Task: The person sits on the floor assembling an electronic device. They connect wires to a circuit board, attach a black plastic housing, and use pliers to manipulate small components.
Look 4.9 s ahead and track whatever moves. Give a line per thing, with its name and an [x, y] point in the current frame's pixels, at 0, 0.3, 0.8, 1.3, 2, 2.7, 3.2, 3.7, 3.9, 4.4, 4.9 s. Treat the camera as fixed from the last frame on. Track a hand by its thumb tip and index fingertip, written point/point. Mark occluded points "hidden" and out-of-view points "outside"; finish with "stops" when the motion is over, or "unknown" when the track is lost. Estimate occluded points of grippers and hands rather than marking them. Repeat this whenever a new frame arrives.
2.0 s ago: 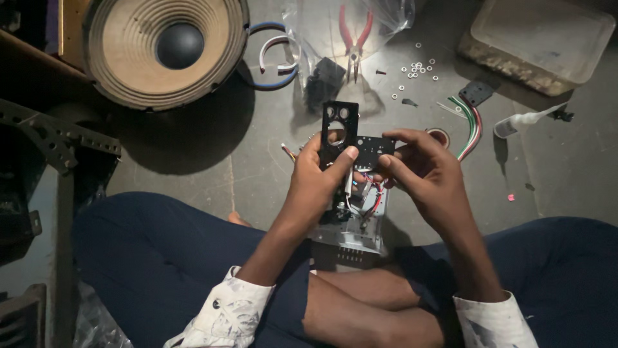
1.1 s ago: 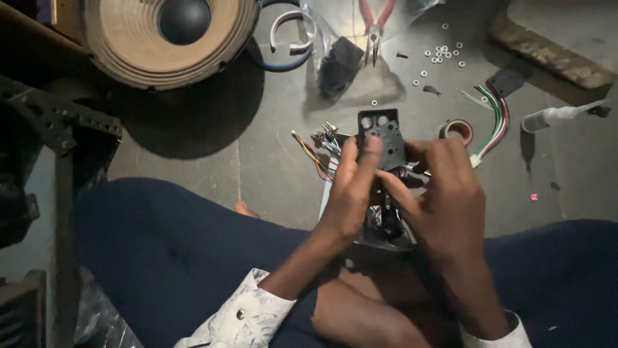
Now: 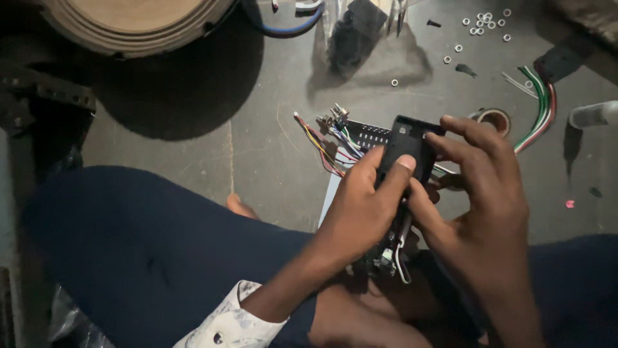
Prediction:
long black plastic faceplate housing: [398, 195] [393, 191] [394, 180] [393, 175] [392, 186] [409, 210] [388, 195] [391, 191] [388, 191] [388, 207] [395, 193]
small black mounting plate with holes: [409, 155] [404, 149] [404, 138] [404, 132] [434, 142] [429, 173] [419, 156] [419, 162] [417, 160] [413, 159] [407, 153]
left hand: [409, 161]/[413, 172] [405, 156]/[412, 166] [401, 145]/[410, 160] [399, 142]/[405, 151] [392, 140]/[403, 154] [399, 178]/[419, 167] [382, 152]/[396, 164] [407, 169]/[410, 155] [400, 168]/[397, 158] [410, 178]/[409, 171] [404, 164]/[419, 159]
right hand: [414, 185]/[433, 133] [410, 182]/[429, 135] [406, 167]/[424, 120] [402, 166]/[421, 112] [456, 164]/[451, 141] [401, 194]/[433, 174] [405, 205]/[404, 169] [400, 207]/[425, 136] [410, 197]/[436, 130] [416, 197]/[441, 138] [407, 192]/[425, 135]

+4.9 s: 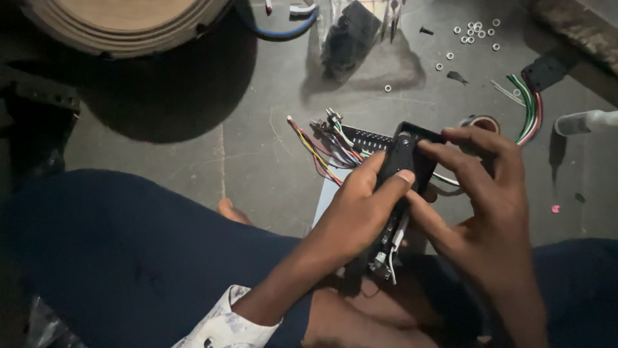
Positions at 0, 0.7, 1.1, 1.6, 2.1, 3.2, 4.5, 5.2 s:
long black plastic faceplate housing: [398, 201] [393, 192] [395, 192] [394, 188] [392, 186] [399, 184] [409, 188] [404, 182]
small black mounting plate with holes: [410, 162] [406, 155] [407, 154] [406, 153] [406, 144] [415, 144] [425, 149] [419, 142]
left hand: [408, 173]/[421, 168] [373, 140]/[422, 159] [376, 140]/[421, 158] [379, 140]/[420, 157] [377, 136]/[413, 166] [406, 158]/[420, 159] [420, 161]/[432, 160] [389, 133]/[428, 152]
right hand: [411, 201]/[429, 145] [404, 186]/[430, 133] [405, 185]/[430, 134] [406, 184]/[430, 134] [408, 172]/[423, 138] [414, 174]/[438, 123] [426, 177]/[450, 130] [419, 172]/[448, 124]

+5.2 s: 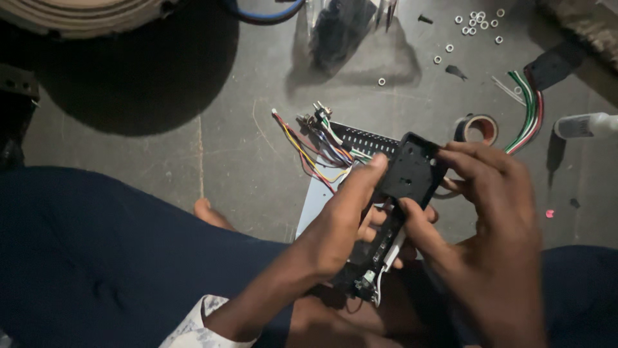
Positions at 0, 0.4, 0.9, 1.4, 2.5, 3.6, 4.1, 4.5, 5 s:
left hand: [375, 159]/[420, 178] [365, 146]/[419, 166] [367, 142]/[418, 176] [370, 143]/[415, 178] [375, 145]/[420, 178] [382, 151]/[421, 188] [400, 178]/[424, 178] [401, 180]/[423, 183] [388, 158]/[420, 188]
right hand: [409, 206]/[446, 153] [405, 204]/[441, 149] [407, 198]/[440, 142] [404, 194]/[436, 144] [408, 194]/[441, 144] [411, 199]/[445, 148] [411, 199]/[447, 148] [415, 203]/[450, 147] [410, 207]/[448, 152]

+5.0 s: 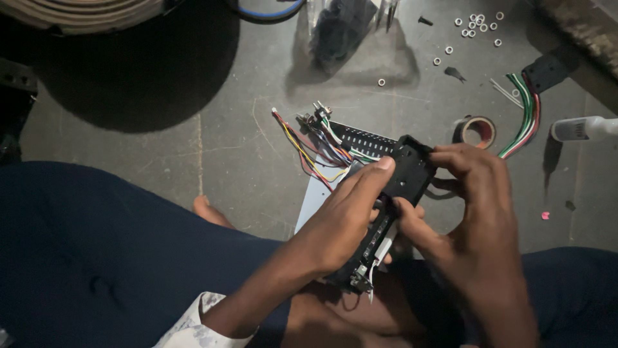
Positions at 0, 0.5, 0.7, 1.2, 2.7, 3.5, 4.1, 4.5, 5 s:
small black mounting plate with holes: [408, 175] [404, 171] [399, 167] [394, 169] [413, 182] [419, 189] [416, 191] stops
left hand: [381, 160]/[411, 188] [376, 147]/[406, 200] [368, 146]/[399, 191] [368, 152]/[401, 182] [398, 194]/[420, 185] [403, 201]/[425, 194] [401, 202]/[423, 195] [400, 203]/[421, 200] [403, 206]/[419, 203]
right hand: [402, 207]/[437, 155] [401, 205]/[436, 147] [396, 204]/[429, 147] [393, 205]/[425, 150] [410, 216]/[446, 166] [415, 227]/[453, 175] [414, 225]/[452, 176] [412, 225]/[451, 177] [411, 232]/[450, 180]

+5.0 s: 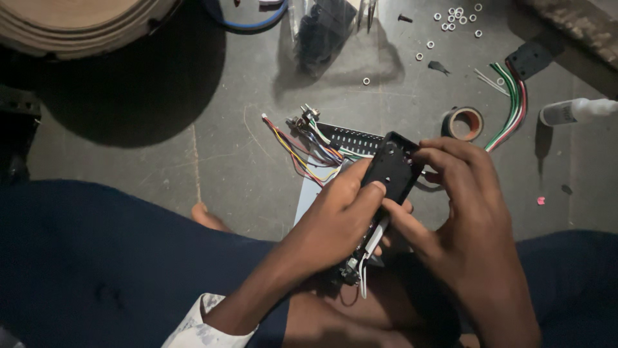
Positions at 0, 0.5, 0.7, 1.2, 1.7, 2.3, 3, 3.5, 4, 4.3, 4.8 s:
long black plastic faceplate housing: [376, 210] [375, 210] [366, 203] [212, 115] [187, 147] stops
small black mounting plate with holes: [392, 170] [401, 210] [408, 266] outside [325, 295] [187, 187] [197, 112] [287, 124] [289, 136] [287, 135] [286, 140]
potentiometers with multicolored wires: [303, 118] [303, 118] [303, 118] [303, 118] [303, 118] [303, 118] [323, 128] [345, 132] [337, 132] [331, 134] [323, 136]
left hand: [381, 182]/[398, 179] [382, 210]/[403, 214] [349, 218]/[392, 244] [175, 180]/[168, 183] [287, 267]/[290, 251] [166, 191]/[185, 185] [170, 104]/[177, 109] [268, 115]/[270, 122] [273, 130]/[274, 136] [270, 131]/[270, 143] [273, 139]/[271, 151]
right hand: [391, 206]/[421, 152] [392, 245]/[430, 191] [397, 298]/[455, 247] outside [326, 328]/[359, 281] [243, 242]/[248, 189] [276, 168]/[283, 145] [325, 174]/[344, 138] [312, 179]/[319, 138] [303, 182]/[309, 146] [299, 184]/[303, 151]

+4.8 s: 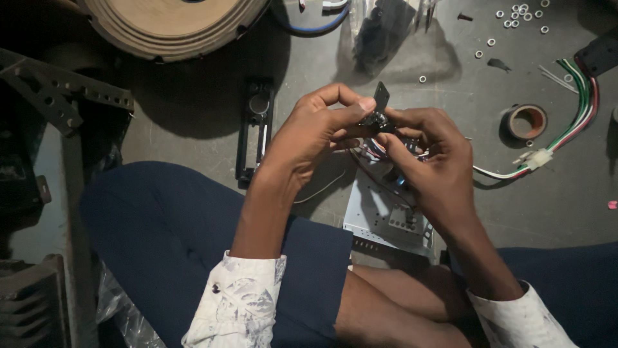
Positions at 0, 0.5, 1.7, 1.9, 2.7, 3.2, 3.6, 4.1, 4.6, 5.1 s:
small black mounting plate with holes: [380, 103] [382, 107] [379, 116] [377, 115] [358, 117] [363, 121] [362, 123] [360, 122] [356, 132] [356, 133]
potentiometers with multicolored wires: [379, 122] [381, 123] [376, 129] [372, 129] [366, 125] [374, 130] [373, 130] [374, 130] [369, 131] [363, 132]
left hand: [370, 102]/[366, 113] [372, 108]/[363, 121] [374, 118]/[366, 127] [372, 117]/[366, 124] [356, 112]/[346, 124] [361, 116]/[350, 131] [360, 118]/[349, 130] [359, 119]/[356, 125] [355, 117]/[351, 129] [350, 119]/[350, 132]
right hand: [386, 141]/[390, 115] [382, 142]/[388, 117] [392, 142]/[389, 125] [386, 145]/[388, 127] [370, 152]/[367, 128] [374, 150]/[373, 128] [373, 151]/[369, 129] [368, 149]/[366, 128] [367, 155]/[366, 132] [360, 161]/[359, 141]

